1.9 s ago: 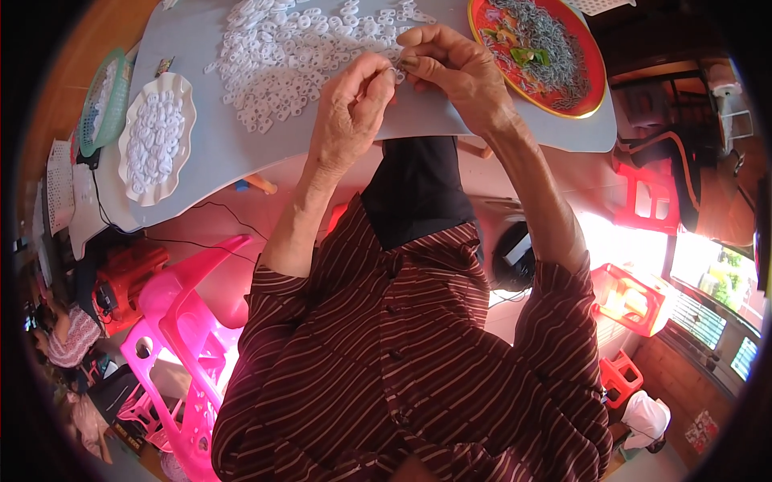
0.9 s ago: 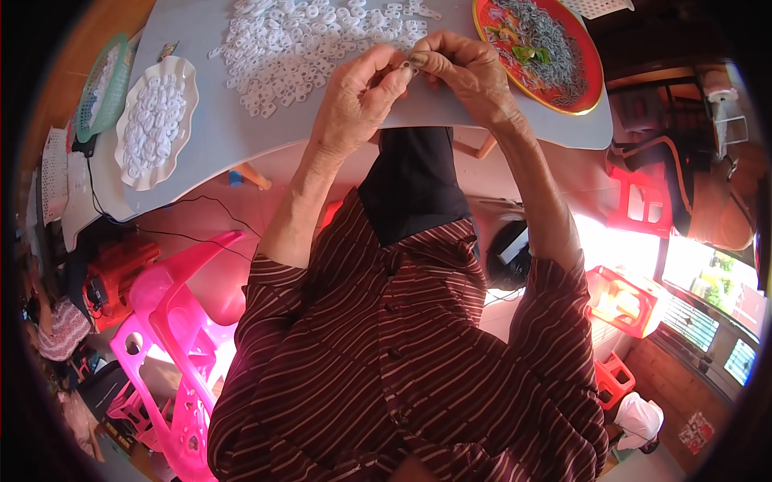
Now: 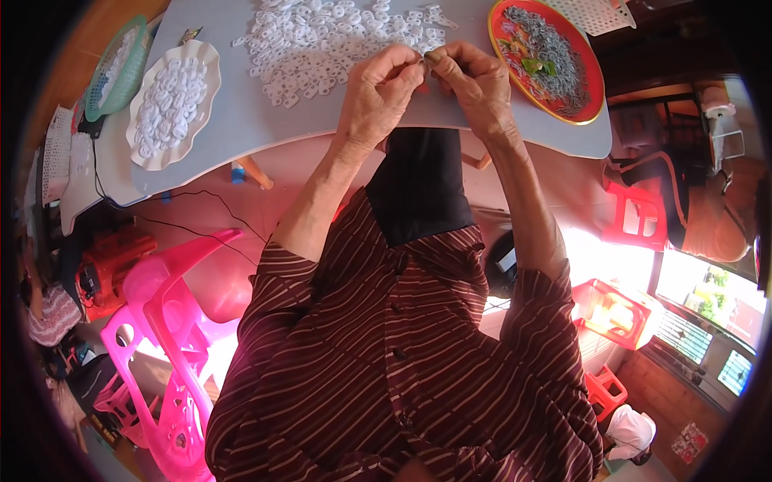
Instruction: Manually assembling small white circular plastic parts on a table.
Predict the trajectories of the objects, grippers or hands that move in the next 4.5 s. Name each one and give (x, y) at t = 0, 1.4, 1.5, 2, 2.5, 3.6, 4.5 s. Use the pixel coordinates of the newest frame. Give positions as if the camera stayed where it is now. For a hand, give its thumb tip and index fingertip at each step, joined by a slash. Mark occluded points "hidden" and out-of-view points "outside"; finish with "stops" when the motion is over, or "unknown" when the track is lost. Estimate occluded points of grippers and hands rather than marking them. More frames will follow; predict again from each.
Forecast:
white plastic clip half: (423, 60) (443, 57) (446, 56) (446, 56) (452, 55) (437, 57) (431, 73)
white plastic clip half: hidden (404, 18) (409, 21) (434, 58) (428, 53) (439, 49) (431, 69)
left hand: (422, 68)/(421, 71) (402, 23)/(400, 20) (404, 27)/(401, 27) (424, 63)/(432, 49) (423, 49)/(425, 62) (433, 50)/(425, 58) (415, 62)/(410, 70)
right hand: (431, 57)/(427, 64) (445, 57)/(441, 63) (450, 57)/(446, 60) (454, 55)/(447, 54) (457, 58)/(451, 52) (443, 63)/(441, 41) (423, 82)/(426, 65)

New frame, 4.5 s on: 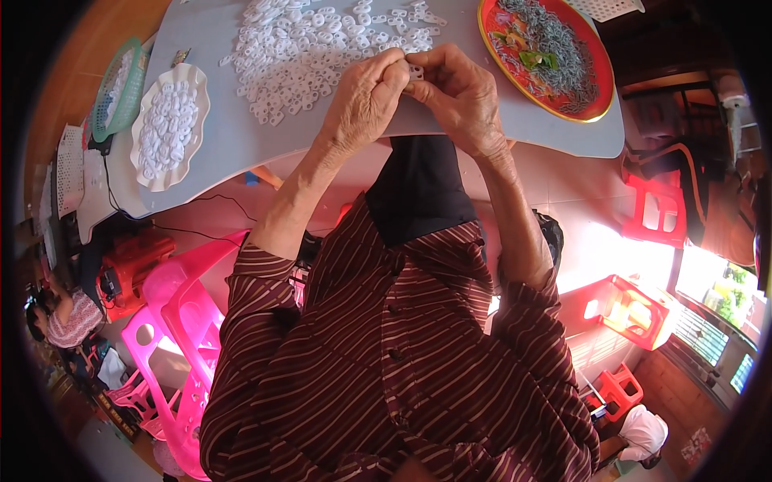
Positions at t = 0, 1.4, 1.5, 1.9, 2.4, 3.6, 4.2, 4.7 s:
white plastic clip half: hidden hidden (374, 1) (379, 2) (390, 57) (392, 78) (394, 73) (402, 77)
small metal spring: hidden hidden hidden hidden hidden (500, 8) (437, 17) (408, 68)
left hand: (397, 65)/(395, 72) (380, 63)/(387, 92) (389, 69)/(389, 84) (386, 63)/(392, 90) (379, 48)/(389, 65) (384, 77)/(384, 90) (391, 73)/(388, 88) (392, 78)/(389, 92)
right hand: (408, 84)/(411, 66) outside outside (384, 2)/outside (397, 61)/(393, 52) (506, 11)/(504, 9) (453, 23)/(444, 17) (415, 61)/(406, 60)

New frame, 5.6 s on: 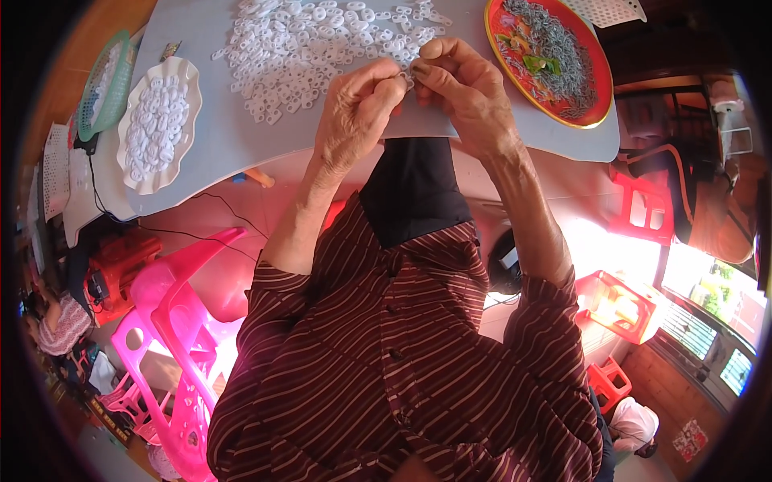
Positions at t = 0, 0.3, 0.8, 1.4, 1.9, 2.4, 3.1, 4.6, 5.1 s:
white plastic clip half: (407, 81) (409, 82) (414, 80) (409, 70) (418, 72) (414, 75) (424, 67) (413, 64) (423, 62)
white plastic clip half: hidden hidden hidden hidden hidden (383, 11) (411, 63) (417, 49) (428, 54)
left hand: (396, 80)/(392, 93) (396, 83)/(393, 94) (411, 83)/(400, 87) (409, 82)/(403, 86) (360, 4)/outside (375, 15)/(366, 14) (405, 74)/(412, 84) (409, 43)/(411, 40) (417, 51)/(413, 49)
right hand: (421, 69)/(420, 59) (421, 69)/(422, 63) (424, 66)/(425, 66) (417, 68)/(414, 76) (428, 68)/(419, 73) (422, 73)/(420, 76) (440, 66)/(428, 63) (429, 68)/(432, 45) (432, 66)/(432, 45)

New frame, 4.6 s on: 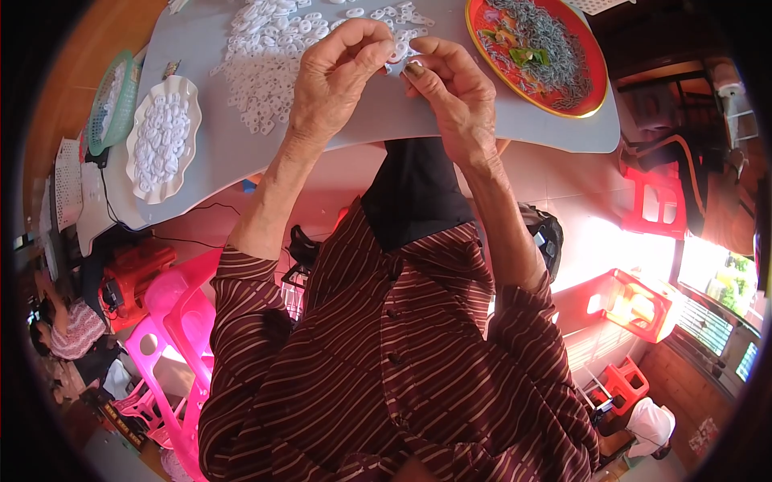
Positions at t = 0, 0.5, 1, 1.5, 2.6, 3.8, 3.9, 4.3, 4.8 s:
white plastic clip half: (396, 67) (406, 65) (400, 78) (401, 84) (399, 89) hidden hidden hidden hidden
white plastic clip half: (397, 52) (409, 56) (400, 67) (402, 75) (398, 82) hidden hidden hidden hidden
left hand: (388, 47)/(391, 44) (397, 54)/(394, 53) (384, 63)/(385, 70) (387, 73)/(384, 76) (387, 70)/(383, 80) (379, 71)/(382, 88) (380, 71)/(383, 88) (372, 70)/(380, 94) (380, 71)/(385, 93)
right hand: (411, 69)/(414, 47) (415, 68)/(414, 47) (394, 92)/(398, 57) (395, 95)/(397, 67) (392, 98)/(399, 76) outside outside outside outside

